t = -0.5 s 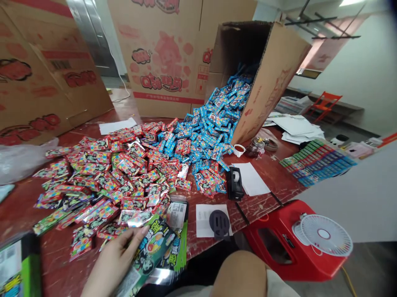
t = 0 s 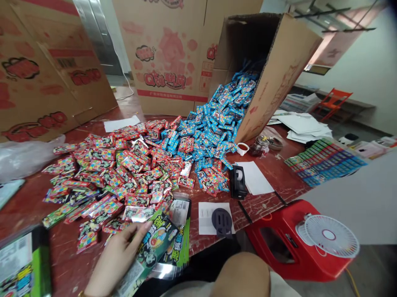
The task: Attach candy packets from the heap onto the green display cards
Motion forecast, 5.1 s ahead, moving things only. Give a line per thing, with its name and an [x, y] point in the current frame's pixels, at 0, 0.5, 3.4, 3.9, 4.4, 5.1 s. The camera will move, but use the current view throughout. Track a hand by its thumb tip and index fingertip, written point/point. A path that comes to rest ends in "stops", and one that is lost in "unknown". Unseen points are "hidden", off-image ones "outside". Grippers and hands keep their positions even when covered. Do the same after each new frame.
green display card in clear sleeve: [149, 252] [141, 252] [158, 244] [169, 255] [169, 261] [151, 265]
blue candy packet: [205, 180] [205, 180] [201, 188] [184, 192] [165, 220] hidden
left hand: [151, 226]/[147, 237] [144, 230]/[143, 233] [152, 236]/[155, 234] [164, 238]/[166, 234] [159, 242]/[162, 252] [138, 237]/[141, 240]

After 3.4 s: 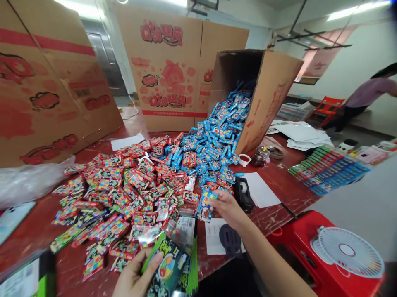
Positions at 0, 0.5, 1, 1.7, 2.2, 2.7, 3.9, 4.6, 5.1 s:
green display card in clear sleeve: [166, 268] [179, 278] [183, 285] [167, 291] [169, 263] outside outside outside [177, 280]
blue candy packet: [206, 205] [190, 210] [173, 240] hidden hidden hidden hidden hidden hidden
left hand: [161, 259]/[163, 256] [173, 261]/[174, 256] [168, 265]/[171, 277] [146, 261]/[148, 265] [146, 238]/[150, 237] [168, 263]/[161, 246] [155, 278]/[159, 276] unknown
right hand: [209, 203]/[209, 195] [190, 213]/[190, 191] [174, 239]/[167, 234] outside/[182, 242] outside/[179, 259] [185, 246]/[184, 234] [167, 266]/[168, 268] [232, 217]/[228, 216] [214, 237]/[211, 237]

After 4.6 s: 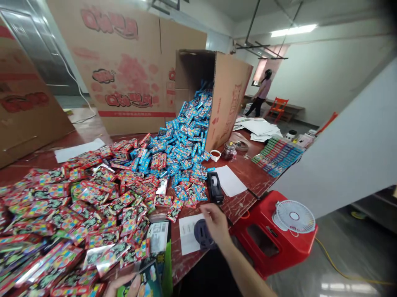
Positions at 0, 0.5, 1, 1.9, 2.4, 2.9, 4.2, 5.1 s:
green display card in clear sleeve: outside [150, 294] [123, 289] outside outside outside stops
dark round slotted plastic stand: [203, 233] [203, 233] [205, 234] [178, 240] [162, 244] stops
white sticker label sheet: [194, 233] [194, 233] [194, 233] [194, 233] [197, 230] [199, 222] [171, 295] [178, 291]
right hand: [201, 213]/[198, 212] [185, 237]/[182, 238] [200, 249]/[201, 246] unknown

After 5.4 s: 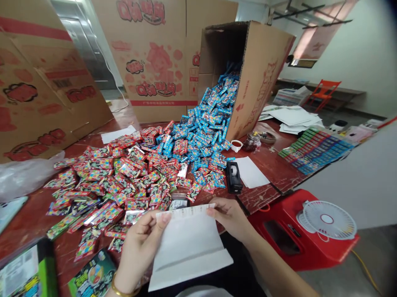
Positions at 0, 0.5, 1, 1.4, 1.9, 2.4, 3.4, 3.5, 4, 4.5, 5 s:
white sticker label sheet: [189, 247] [187, 248] [187, 245] [185, 245] [211, 276] [186, 268] [160, 263] [162, 264] [166, 266] [177, 268] [178, 290]
left hand: [169, 218]/[168, 220] [180, 219]/[179, 217] [179, 217]/[177, 215] [173, 215]/[174, 216] [202, 255]/[204, 262] [179, 239]/[180, 244] [164, 224]/[166, 234] [165, 224]/[169, 231] [170, 219]/[170, 233] [186, 232]/[187, 231] [198, 272]/[200, 226]
right hand: [206, 211]/[210, 215] [201, 212]/[205, 213] [203, 207]/[205, 213] [201, 206]/[206, 216] [237, 189]/[193, 190] [226, 192]/[198, 193] [191, 216]/[190, 212] [191, 219]/[190, 218] [188, 218]/[189, 221] [157, 223]/[160, 225] [162, 243]/[159, 237]

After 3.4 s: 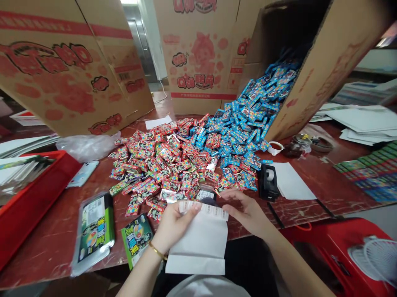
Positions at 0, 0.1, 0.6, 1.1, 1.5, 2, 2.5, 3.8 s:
white sticker label sheet: [198, 238] [200, 240] [206, 242] [213, 248] [215, 266] [212, 264] [204, 243] [211, 263]
left hand: [201, 207]/[201, 216] [203, 207]/[203, 214] [206, 204]/[203, 216] [221, 220]/[220, 219] [232, 260]/[235, 219] [226, 246]/[225, 216] [203, 212]/[199, 193] [225, 243]/[220, 219]
right hand: [226, 207]/[224, 203] [225, 210]/[224, 209] [226, 208]/[227, 211] [202, 204]/[203, 206] [206, 222]/[202, 216] [213, 216]/[201, 184] [226, 217]/[225, 215] [205, 215]/[195, 185]

